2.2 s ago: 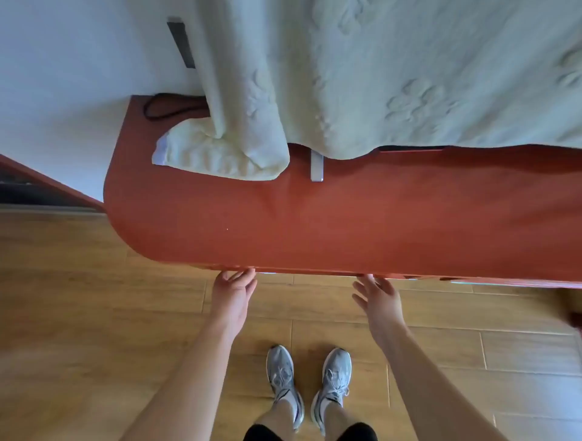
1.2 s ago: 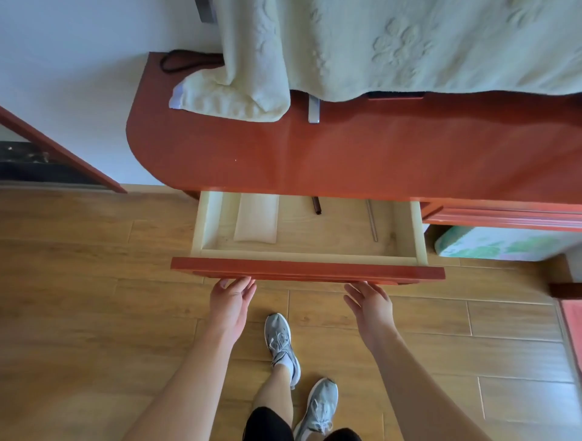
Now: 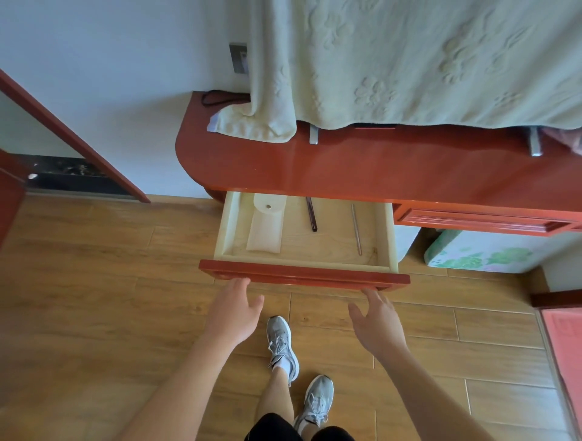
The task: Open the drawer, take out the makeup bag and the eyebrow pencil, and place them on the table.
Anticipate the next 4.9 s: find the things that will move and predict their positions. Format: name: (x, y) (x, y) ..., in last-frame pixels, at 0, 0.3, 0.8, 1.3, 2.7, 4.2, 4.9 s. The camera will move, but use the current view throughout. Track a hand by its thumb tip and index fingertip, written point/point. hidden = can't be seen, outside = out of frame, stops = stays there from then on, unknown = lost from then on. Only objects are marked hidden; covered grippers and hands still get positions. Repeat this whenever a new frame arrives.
cream makeup pouch: (266, 223) (266, 223) (266, 223) (266, 223) (257, 207) (289, 153) (286, 154)
left hand: (261, 291)/(248, 275) (263, 272)/(251, 250) (267, 223)/(261, 206) (267, 221)/(256, 209) (247, 206)/(248, 196) (294, 178)/(285, 160) (300, 188)/(292, 168)
right hand: (352, 301)/(364, 284) (353, 282)/(364, 260) (335, 213)/(343, 199) (318, 187)/(327, 171) (320, 188)/(328, 172) (321, 199)/(327, 180) (327, 193)/(333, 178)

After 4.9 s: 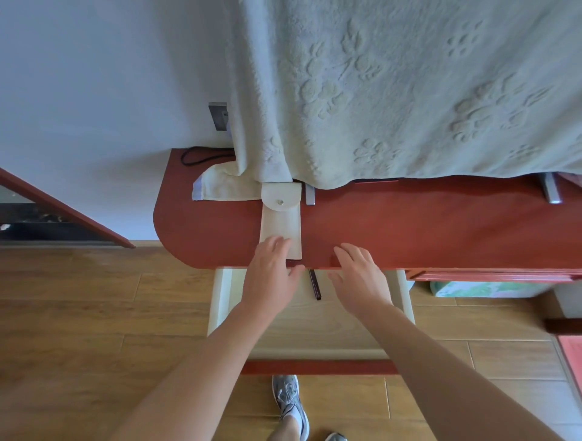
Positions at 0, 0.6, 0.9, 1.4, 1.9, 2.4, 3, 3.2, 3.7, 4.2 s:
dark eyebrow pencil: (315, 284) (315, 284) (317, 280) (315, 287) (333, 302) (341, 230) (336, 219) (335, 219) (335, 219) (335, 225)
thin white pencil: hidden (363, 283) (361, 281) (362, 294) (376, 302) (376, 229) (367, 221) (365, 222) (370, 226) (372, 229)
left hand: (300, 268)/(289, 245) (321, 281)/(311, 267) (320, 281)/(317, 267) (311, 301)/(318, 293) (328, 326)/(337, 309) (343, 241)/(336, 216) (344, 229)/(335, 209) (343, 228)/(333, 208) (344, 229)/(331, 207) (342, 305)/(328, 272)
right hand: (332, 270)/(337, 249) (358, 293)/(366, 291) (365, 292)/(363, 273) (370, 304)/(361, 298) (389, 320)/(384, 323) (387, 245)/(382, 247) (374, 229)/(369, 232) (370, 228)/(367, 230) (370, 231)/(371, 219) (365, 302)/(370, 279)

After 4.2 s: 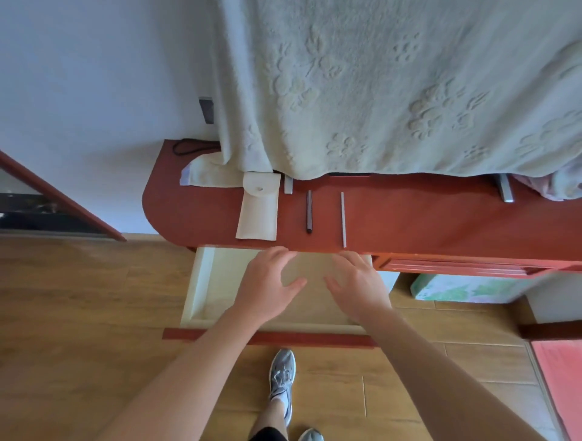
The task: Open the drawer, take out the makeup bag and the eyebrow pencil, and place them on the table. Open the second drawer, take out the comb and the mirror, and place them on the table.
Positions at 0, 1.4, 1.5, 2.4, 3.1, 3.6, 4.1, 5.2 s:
red-fronted wooden drawer: (286, 305) (284, 274) (283, 274) (285, 266) (285, 261) (277, 260) stops
left hand: (306, 276)/(295, 248) (253, 289)/(251, 274) (255, 285)/(247, 262) (247, 267)/(225, 236) (242, 252)/(223, 241) (244, 259)/(225, 240) (260, 263)/(244, 234) (404, 287)/(384, 259)
right hand: (329, 278)/(335, 258) (332, 290)/(330, 283) (330, 288)/(332, 273) (328, 271)/(339, 242) (331, 257)/(340, 240) (328, 263)/(339, 242) (326, 270)/(340, 246) (536, 331)/(520, 310)

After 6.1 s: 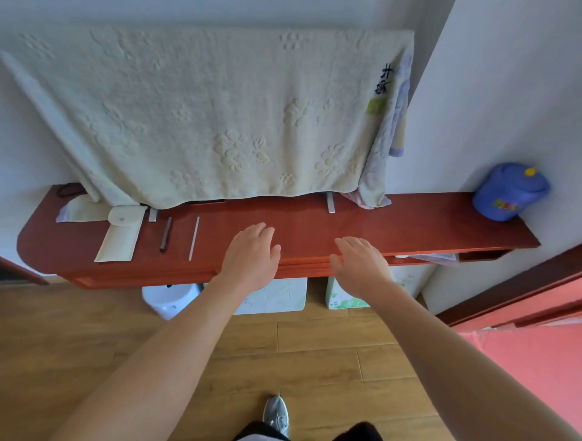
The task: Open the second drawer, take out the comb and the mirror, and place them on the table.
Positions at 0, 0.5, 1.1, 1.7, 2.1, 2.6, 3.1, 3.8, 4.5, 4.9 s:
red-fronted wooden drawer: (300, 271) (300, 271) (300, 271) (307, 271) (308, 282) (311, 301) stops
left hand: (277, 243)/(270, 226) (306, 264)/(296, 252) (286, 276)/(261, 283) (277, 272)/(258, 274) (279, 298)/(264, 297) (282, 344)/(253, 347) (284, 345)/(253, 352) (290, 333)/(273, 317) (291, 289)/(281, 276) (288, 294)/(282, 276)
right hand: (338, 253)/(339, 250) (358, 267)/(357, 265) (343, 274)/(353, 277) (340, 269)/(342, 272) (344, 292)/(343, 297) (354, 336)/(354, 341) (354, 341)/(367, 344) (365, 329)/(369, 310) (327, 295)/(331, 281) (327, 295)/(328, 281)

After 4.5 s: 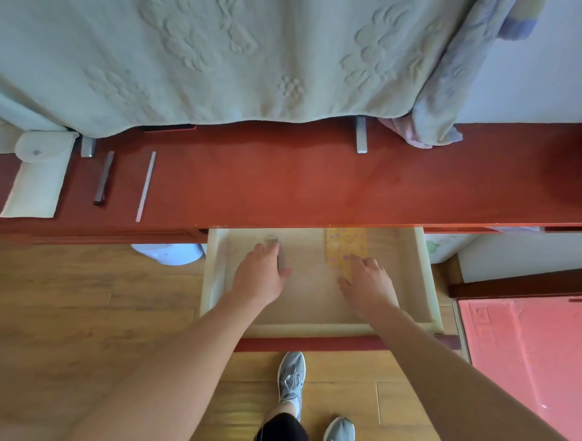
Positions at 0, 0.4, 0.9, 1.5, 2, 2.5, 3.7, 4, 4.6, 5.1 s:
cream comb: (278, 253) (279, 254) (279, 259) (285, 283) (287, 233) (283, 174) (290, 173) (287, 179) stops
yellow hand mirror: (346, 250) (346, 251) (345, 253) (359, 272) (362, 222) (338, 167) stops
left hand: (290, 266)/(277, 245) (286, 269)/(279, 243) (274, 273)/(279, 257) (287, 308)/(285, 280) (288, 262)/(287, 242) (283, 191)/(279, 180) (304, 187)/(287, 173) (306, 190)/(286, 165) (301, 244)/(278, 203) (289, 360)/(275, 315)
right hand: (342, 278)/(350, 256) (342, 276)/(345, 254) (345, 281)/(345, 262) (370, 317)/(360, 281) (372, 266)/(365, 227) (343, 193)/(341, 166) (337, 190)/(335, 165) (331, 189)/(337, 164) (352, 241)/(363, 204) (372, 352)/(375, 318)

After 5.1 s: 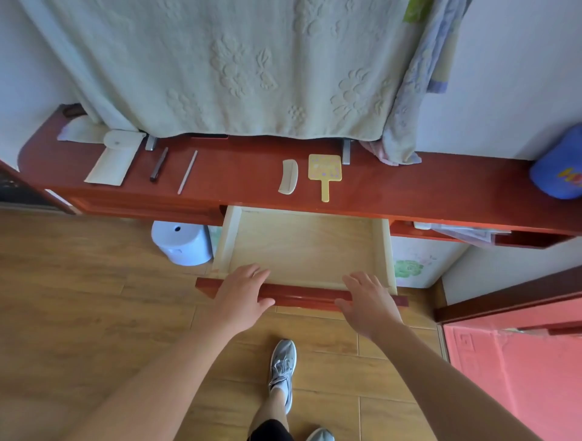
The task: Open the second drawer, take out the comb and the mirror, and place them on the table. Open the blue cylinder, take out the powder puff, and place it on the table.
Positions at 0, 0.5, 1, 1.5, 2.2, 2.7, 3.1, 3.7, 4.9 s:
red-fronted wooden drawer: (305, 259) (304, 258) (306, 235) (305, 232) (304, 221) (305, 218) (317, 224) stops
left hand: (275, 294)/(269, 263) (263, 291)/(262, 278) (270, 243)/(269, 231) (275, 234)/(264, 194) (272, 212)/(260, 202) (270, 216)/(262, 202) (272, 221)/(264, 195) (294, 207)/(284, 184) (298, 175)/(296, 152)
right hand: (337, 294)/(343, 274) (345, 292)/(343, 292) (343, 244)/(344, 241) (338, 236)/(351, 197) (346, 217)/(351, 206) (346, 222)/(350, 207) (343, 216)/(350, 201) (391, 218)/(393, 199) (427, 205)/(435, 199)

